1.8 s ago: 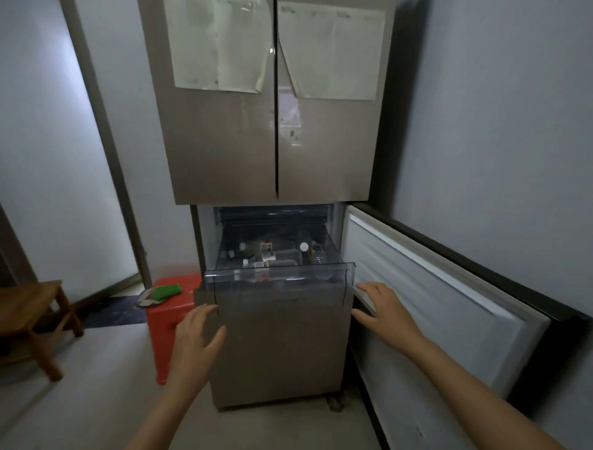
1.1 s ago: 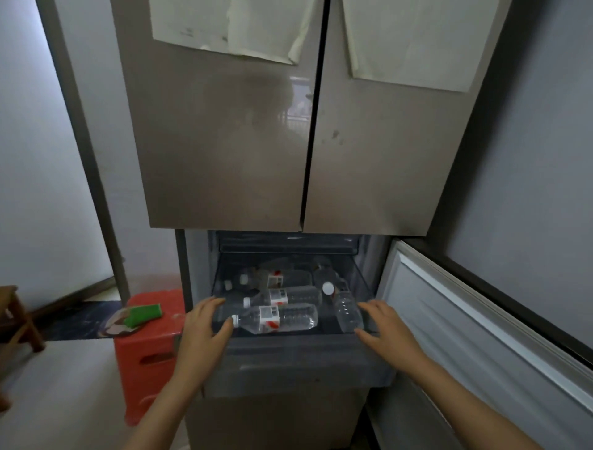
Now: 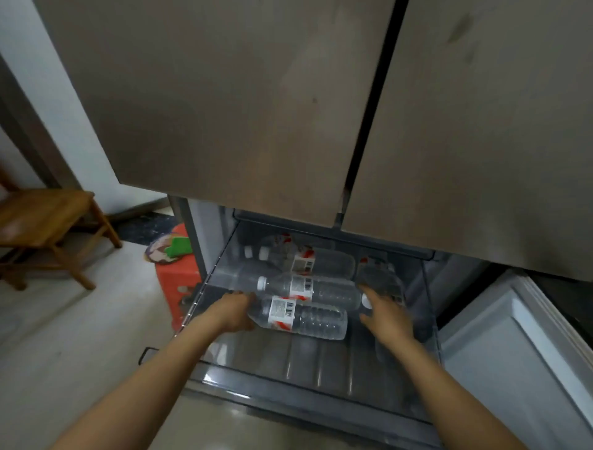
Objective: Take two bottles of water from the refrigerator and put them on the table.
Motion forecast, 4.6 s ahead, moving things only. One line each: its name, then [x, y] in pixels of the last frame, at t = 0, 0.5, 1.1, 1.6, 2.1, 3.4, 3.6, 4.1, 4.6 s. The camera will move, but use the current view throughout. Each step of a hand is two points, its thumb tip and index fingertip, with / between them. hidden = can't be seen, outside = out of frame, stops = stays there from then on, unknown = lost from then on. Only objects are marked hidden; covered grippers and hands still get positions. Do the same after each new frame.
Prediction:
clear water bottle with red and white label: [296, 317] [295, 324] [263, 323] [271, 327] [267, 328] hidden hidden hidden hidden
clear water bottle with red and white label: [384, 328] [393, 329] [388, 351] [382, 362] [383, 374] outside outside hidden hidden
left hand: [252, 326]/[254, 297] [246, 338]/[248, 320] [268, 304]/[271, 275] [290, 325]/[282, 285] [279, 334]/[269, 290] unknown
right hand: [360, 311]/[360, 279] [372, 302]/[375, 299] [411, 312]/[410, 315] [361, 371]/[405, 332] [363, 382]/[408, 345] outside unknown

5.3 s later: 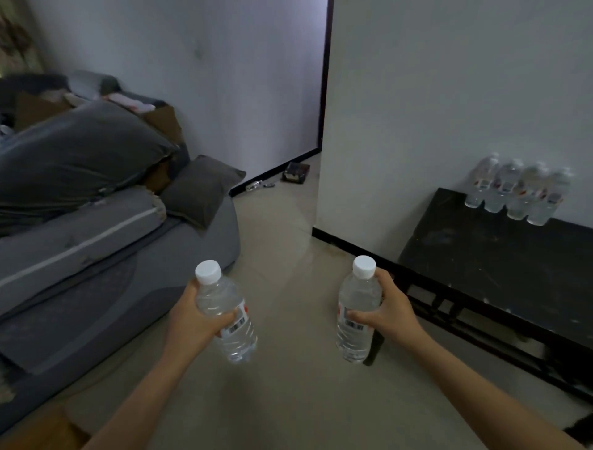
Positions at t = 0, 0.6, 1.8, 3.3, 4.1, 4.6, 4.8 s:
clear water bottle with red and white label: [227, 314] [238, 209] [373, 175] [476, 195] stops
clear water bottle with red and white label: [358, 311] [323, 222] [425, 202] [505, 197] stops
left hand: [240, 312]/[219, 282] [242, 204]/[235, 187] [379, 168]/[376, 158] [482, 188]/[487, 181] [480, 188]/[490, 174] [459, 172]/[473, 162] [452, 169]/[468, 160]
right hand: [345, 312]/[359, 270] [311, 218]/[330, 196] [416, 193]/[436, 183] [499, 186]/[519, 183] [504, 183]/[525, 188] [489, 183]/[499, 189] [467, 182]/[473, 189]

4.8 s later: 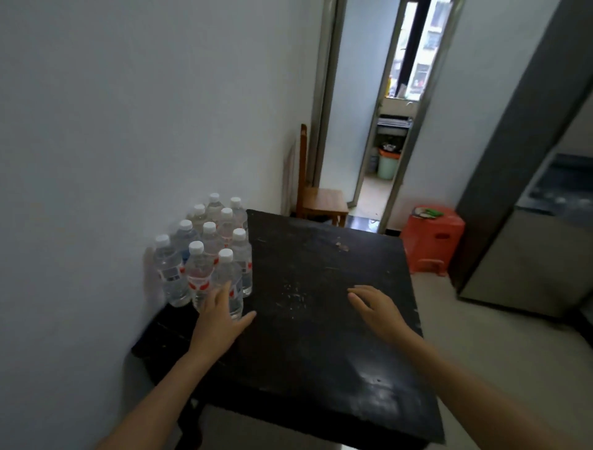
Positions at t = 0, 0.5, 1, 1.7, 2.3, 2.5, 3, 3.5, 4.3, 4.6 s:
left hand: [255, 311]/[228, 277] [414, 361]/[390, 308] outside outside outside outside outside outside outside outside
right hand: [348, 296]/[344, 292] outside/[592, 438] unknown

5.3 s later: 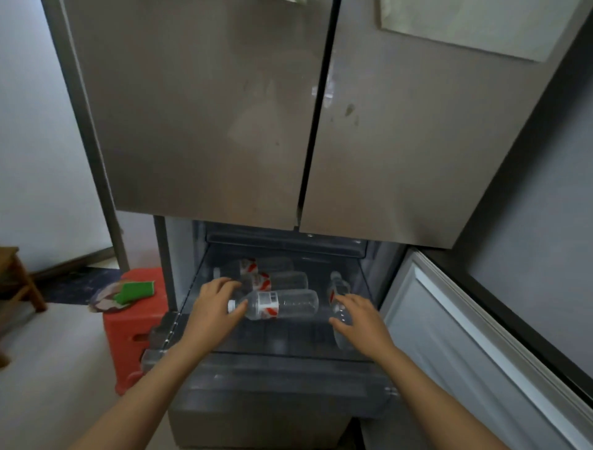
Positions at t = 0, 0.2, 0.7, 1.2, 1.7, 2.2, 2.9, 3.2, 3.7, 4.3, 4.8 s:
clear water bottle with red and white label: [276, 304] [276, 304] [277, 303] [268, 300] [254, 296] [249, 306] [184, 280] outside outside hidden hidden
clear water bottle with red and white label: [341, 304] [341, 304] [341, 301] [337, 337] [333, 340] [324, 309] [271, 283] [186, 253] [73, 429] outside hidden
left hand: [244, 301]/[238, 282] [242, 303]/[236, 287] [239, 320]/[239, 298] [232, 306]/[229, 298] [265, 290]/[256, 277] [264, 314]/[246, 280] [185, 276]/[148, 262] outside outside unknown
right hand: [329, 316]/[334, 291] [325, 314]/[330, 294] [326, 318]/[341, 296] [331, 360]/[334, 313] [311, 319]/[331, 285] [310, 310]/[326, 269] [254, 295]/[258, 244] [174, 281]/[183, 202] outside outside unknown

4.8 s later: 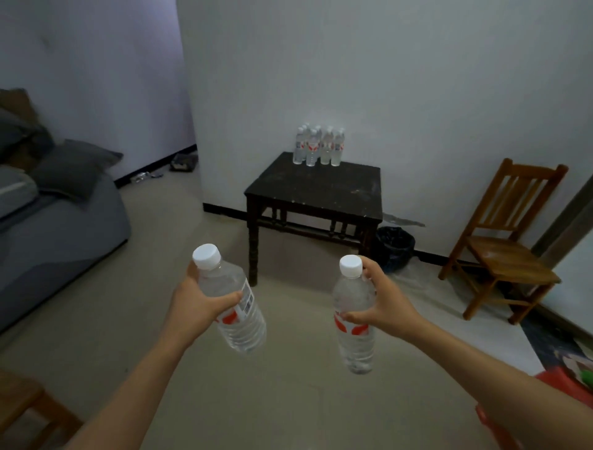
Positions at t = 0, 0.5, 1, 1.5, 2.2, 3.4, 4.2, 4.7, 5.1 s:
clear water bottle with red and white label: [232, 301] [126, 290] [97, 222] [58, 198] [95, 166] [204, 135] [280, 143] [313, 150] [323, 152]
clear water bottle with red and white label: [354, 315] [217, 276] [161, 204] [117, 179] [126, 156] [211, 126] [278, 139] [307, 145] [330, 144]
left hand: [243, 297]/[223, 265] [124, 281]/[106, 255] [91, 203]/[84, 190] [55, 178]/[42, 170] [87, 146]/[91, 146] [202, 127]/[203, 122] [277, 138]/[285, 134] [312, 144]/[320, 138] [325, 145]/[328, 141]
right hand: [338, 314]/[346, 259] [214, 277]/[217, 225] [155, 212]/[158, 173] [115, 185]/[114, 154] [132, 164]/[136, 139] [218, 133]/[223, 119] [281, 146]/[293, 135] [309, 151]/[321, 141] [329, 148]/[340, 145]

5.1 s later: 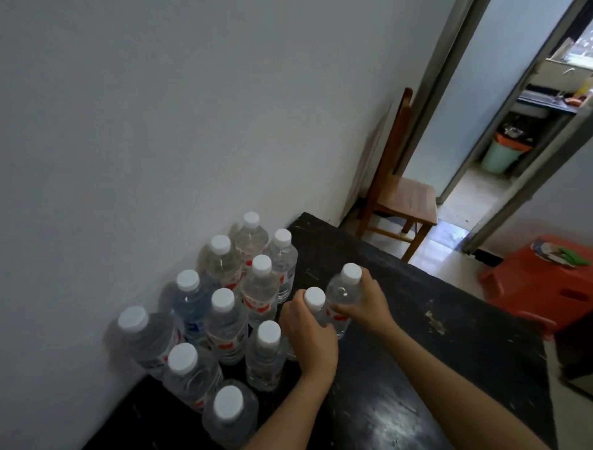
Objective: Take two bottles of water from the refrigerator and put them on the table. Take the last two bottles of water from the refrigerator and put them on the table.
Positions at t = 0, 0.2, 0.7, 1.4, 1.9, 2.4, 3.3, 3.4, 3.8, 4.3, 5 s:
clear water bottle with red and white label: [309, 323] [303, 317] [302, 317] [295, 323] [295, 323] [295, 323] hidden hidden hidden hidden hidden
clear water bottle with red and white label: [342, 301] [317, 280] [308, 281] [308, 281] [308, 281] [308, 281] hidden hidden hidden hidden hidden
left hand: [326, 314]/[305, 292] [319, 303]/[302, 287] [319, 300]/[304, 269] [334, 419]/[327, 366] outside unknown
right hand: [328, 307]/[344, 271] [302, 289]/[318, 259] [316, 277]/[325, 255] [455, 449]/[457, 397] outside unknown

